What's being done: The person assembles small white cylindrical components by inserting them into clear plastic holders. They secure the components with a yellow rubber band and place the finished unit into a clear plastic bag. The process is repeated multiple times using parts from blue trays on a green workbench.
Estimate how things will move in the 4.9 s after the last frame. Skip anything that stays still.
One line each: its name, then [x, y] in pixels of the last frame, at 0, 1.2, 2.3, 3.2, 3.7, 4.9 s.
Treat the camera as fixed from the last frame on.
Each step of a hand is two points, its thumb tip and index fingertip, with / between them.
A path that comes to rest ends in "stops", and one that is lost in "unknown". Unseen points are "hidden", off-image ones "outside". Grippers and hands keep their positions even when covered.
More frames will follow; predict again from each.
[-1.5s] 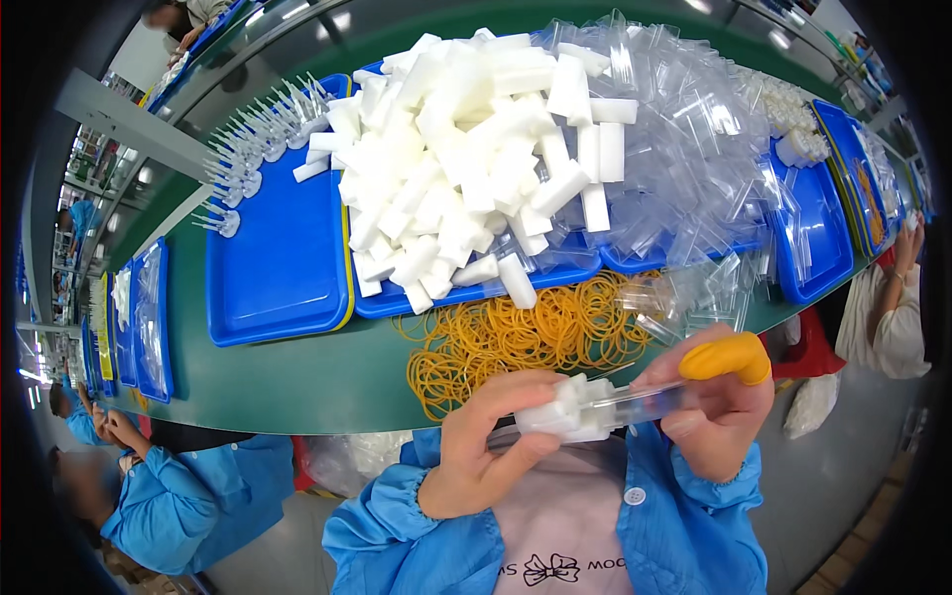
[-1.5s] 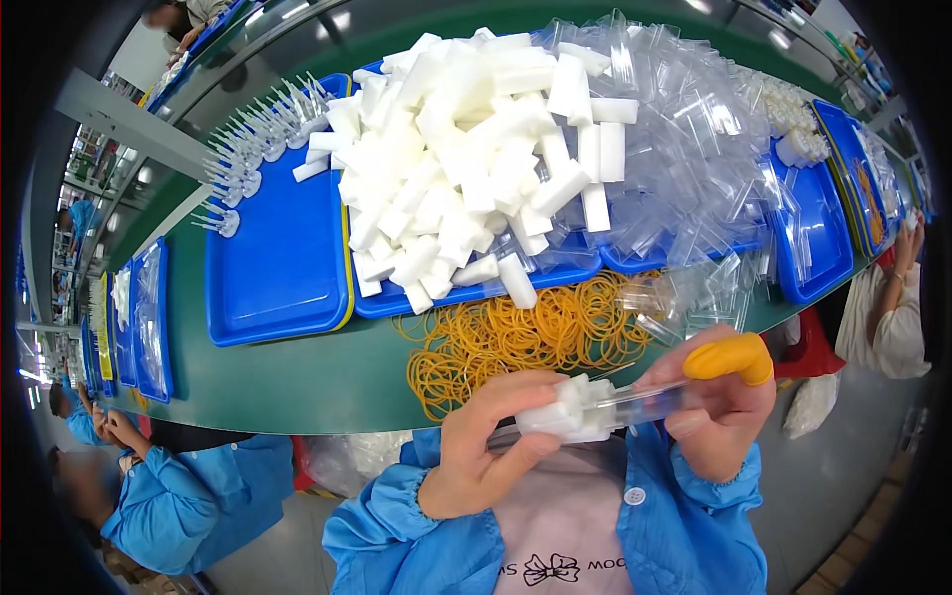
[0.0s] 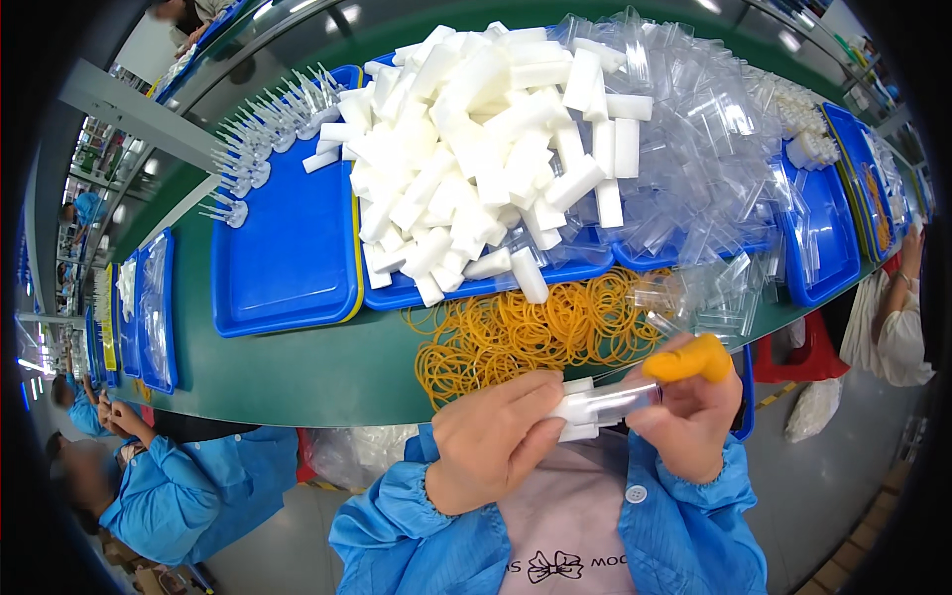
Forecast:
white foam and pronged holder assembly: [571, 411] [577, 413] [540, 374] [588, 400] [577, 394] [525, 371]
clear plastic sleeve: [619, 402] [587, 426] hidden hidden hidden hidden
clear plastic sleeve: hidden hidden [671, 317] [641, 383] [609, 396] hidden
left hand: [557, 414]/[554, 385] [558, 463]/[539, 408] [519, 429]/[489, 370] [576, 455]/[573, 402] [552, 440]/[534, 375] [499, 422]/[444, 334]
right hand: [616, 428]/[650, 367] [614, 432]/[623, 398] [648, 322]/[661, 287] [661, 379]/[679, 319] [655, 381]/[668, 346] [666, 339]/[676, 320]

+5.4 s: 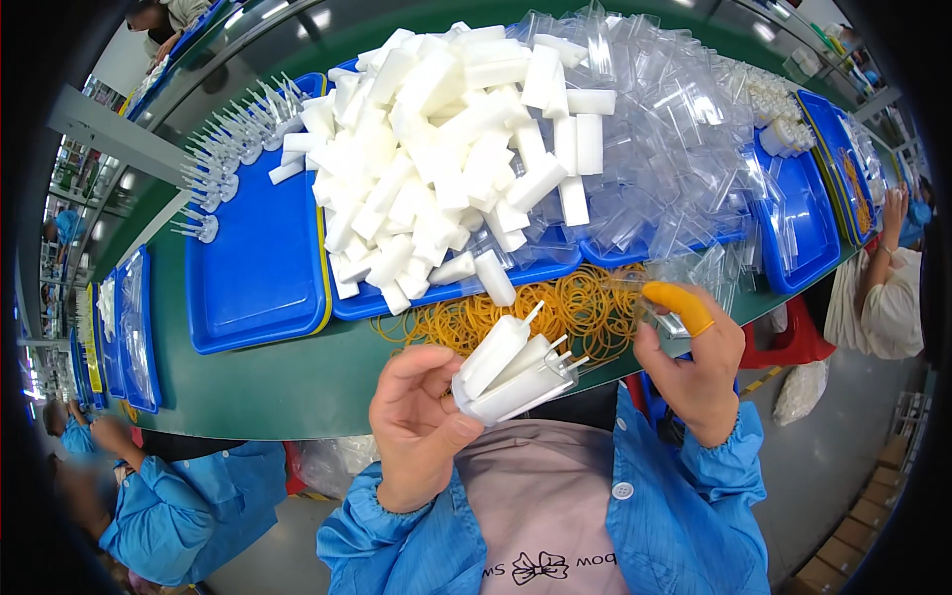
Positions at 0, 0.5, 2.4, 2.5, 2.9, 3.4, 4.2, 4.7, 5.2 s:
white foam and pronged holder assembly: [509, 375] [568, 392] [572, 414] [573, 416] [563, 406] [542, 387] [584, 402] [591, 408] [603, 411]
clear plastic sleeve: [668, 327] [649, 353] [587, 427] [586, 429] hidden hidden hidden hidden hidden
clear plastic sleeve: hidden hidden hidden hidden hidden hidden [675, 367] [670, 375] [667, 390]
left hand: [485, 425]/[443, 350] [550, 446]/[528, 370] [544, 461]/[524, 396] [545, 465]/[526, 400] [536, 460]/[516, 393] [508, 441]/[489, 375] [566, 449]/[549, 381] [573, 461]/[559, 393] [575, 461]/[592, 407]
right hand: [652, 327]/[660, 295] [679, 353]/[679, 294] [624, 433]/[645, 400] [618, 438]/[638, 406] [616, 430]/[630, 395] [654, 318]/[669, 292] [708, 373]/[721, 315] [692, 377]/[707, 323] [697, 398]/[712, 340]

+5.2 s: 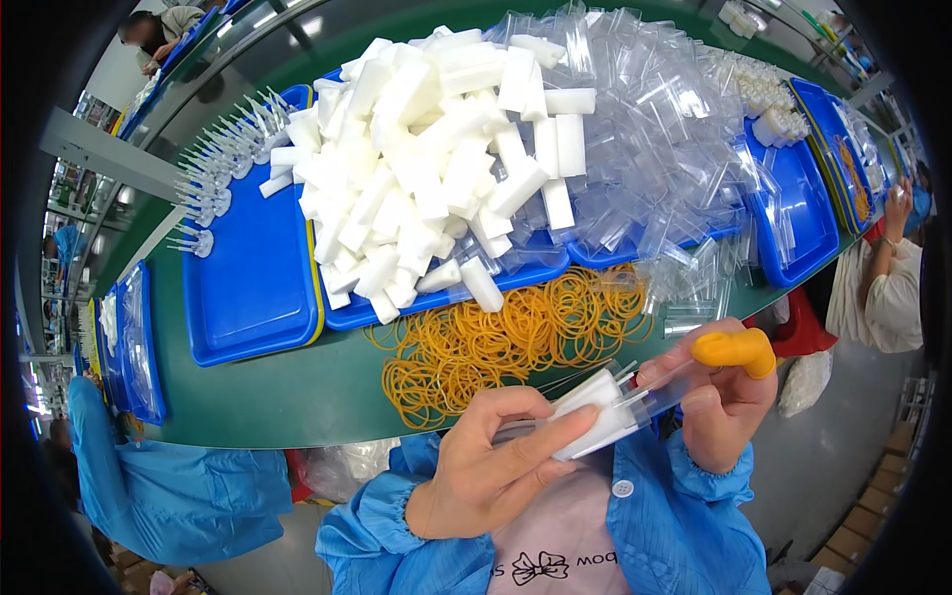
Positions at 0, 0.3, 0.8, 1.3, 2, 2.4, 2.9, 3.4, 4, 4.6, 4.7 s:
white foam and pronged holder assembly: [592, 415] [589, 416] [552, 403] [568, 454] [500, 383] [504, 382] [538, 386] [562, 396] [572, 411] [573, 453] [571, 451]
clear plastic sleeve: [654, 394] [639, 401] [608, 407] [578, 469] hidden hidden hidden hidden hidden hidden hidden
clear plastic sleeve: hidden hidden hidden hidden hidden hidden [657, 331] [625, 371] [607, 397] [578, 410] [577, 411]
left hand: [566, 466]/[580, 413] [569, 459]/[563, 400] [525, 453]/[511, 378] [539, 506]/[524, 441] [457, 425]/[431, 350] [459, 424]/[443, 362] [528, 444]/[490, 368] [548, 443]/[530, 388] [564, 456]/[548, 380] [550, 459]/[608, 418] [553, 456]/[604, 417]
right hand: [686, 402]/[701, 342] [670, 412]/[685, 354] [637, 413]/[652, 373] [599, 488]/[619, 460] [625, 303]/[619, 273] [617, 313]/[605, 272] [682, 338]/[686, 279] [645, 370]/[662, 300] [626, 409]/[638, 347] [580, 528]/[567, 392] [564, 514]/[551, 400]

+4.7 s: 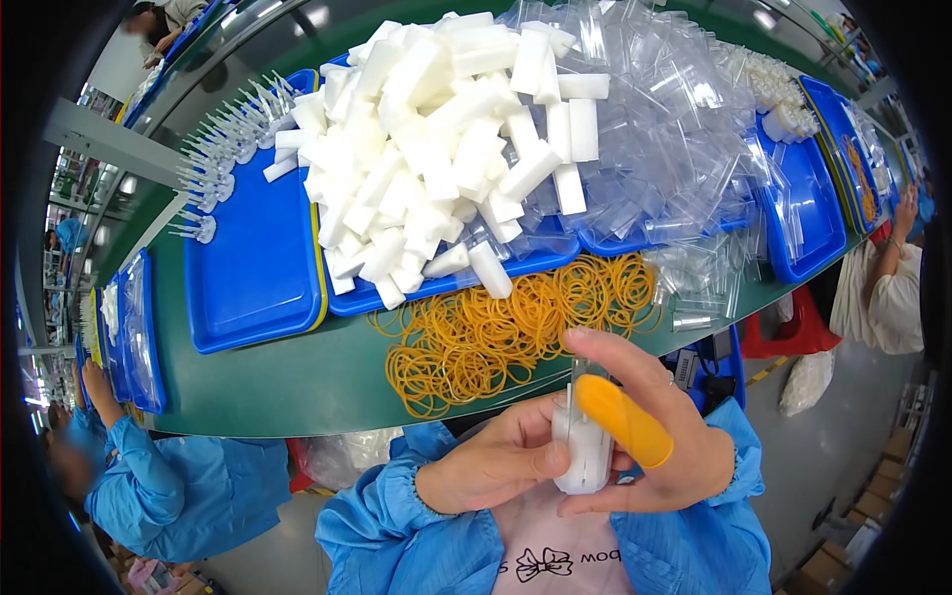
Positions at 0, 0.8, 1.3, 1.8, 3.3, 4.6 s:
white foam and pronged holder assembly: [582, 443] [404, 415] [513, 431] hidden [389, 380] [528, 414]
yellow rubber band: hidden hidden [587, 346] hidden [400, 384] [514, 427]
metal tweezers: [528, 391] [528, 391] [528, 391] [528, 391] [528, 391] [673, 376]
left hand: [563, 447]/[614, 409] [356, 427]/[423, 367] [570, 466]/[513, 317] [582, 461]/[589, 421] [314, 384]/[383, 291] [559, 449]/[553, 364]
right hand: [572, 508]/[564, 389] [608, 336]/[610, 319] [605, 352]/[612, 332] [540, 482]/[524, 457] [568, 394]/[571, 378] [615, 398]/[608, 381]

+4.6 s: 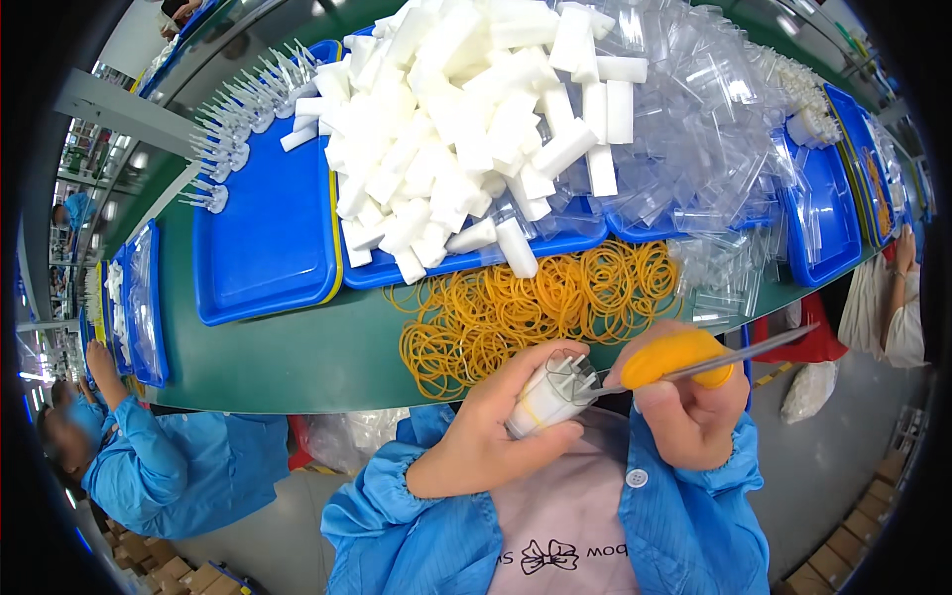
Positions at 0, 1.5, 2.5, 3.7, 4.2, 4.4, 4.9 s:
white foam and pronged holder assembly: [547, 399] [557, 407] [560, 412] [569, 421] [422, 379] [416, 353] [519, 395]
yellow rubber band: [533, 412] [557, 437] [555, 441] [561, 451] [436, 394] [421, 358] [521, 398]
metal tweezers: [699, 366] [682, 324] [695, 286] [689, 318] [582, 376] [556, 367] [556, 367]
left hand: [577, 437]/[575, 348] [563, 442]/[589, 369] [547, 429]/[592, 374] [553, 428]/[604, 390] [377, 403]/[439, 318] [355, 362]/[412, 282] [472, 387]/[549, 347]
right hand: [640, 386]/[634, 368] [636, 369]/[621, 349] [660, 344]/[635, 325] [630, 378]/[617, 357] [634, 380]/[622, 352] [621, 380]/[622, 370] [572, 450]/[582, 342]

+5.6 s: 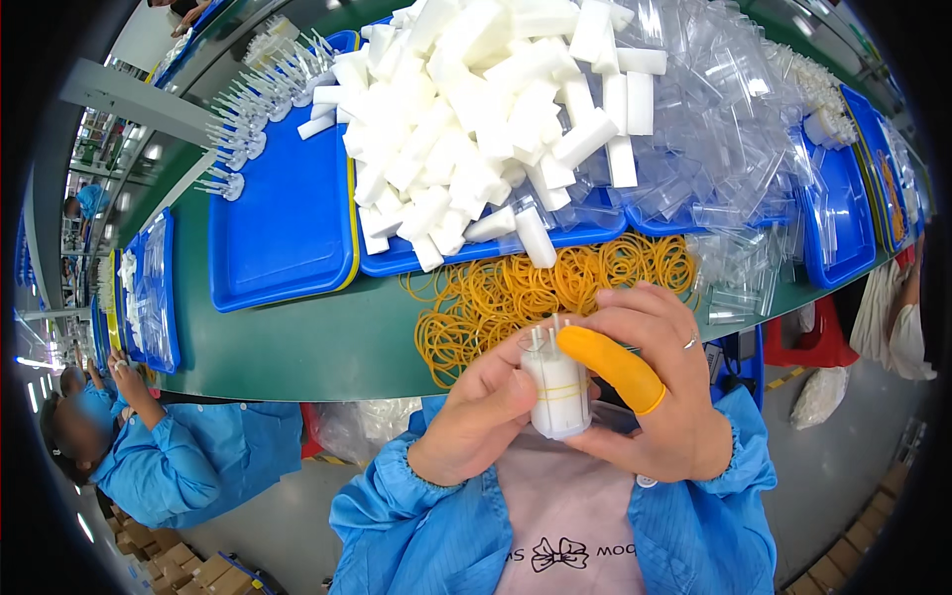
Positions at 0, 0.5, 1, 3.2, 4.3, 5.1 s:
white foam and pronged holder assembly: [556, 390] [556, 382] [601, 438] hidden hidden hidden
white foam piece in clear sleeve: [535, 238] [535, 238] [535, 238] [541, 237] [629, 325] [625, 327]
white foam piece: [315, 126] [315, 126] [315, 126] [315, 126] [317, 98] hidden
left hand: [525, 370]/[570, 322] [545, 401]/[559, 320] [559, 476]/[593, 373] [305, 131]/[305, 115] [306, 87]/[336, 77] [323, 28]/[357, 24]
right hand: [573, 425]/[570, 349] [569, 417]/[566, 354] [613, 479]/[612, 377] [541, 273]/[568, 246] [622, 350]/[644, 321] [619, 356]/[640, 323]

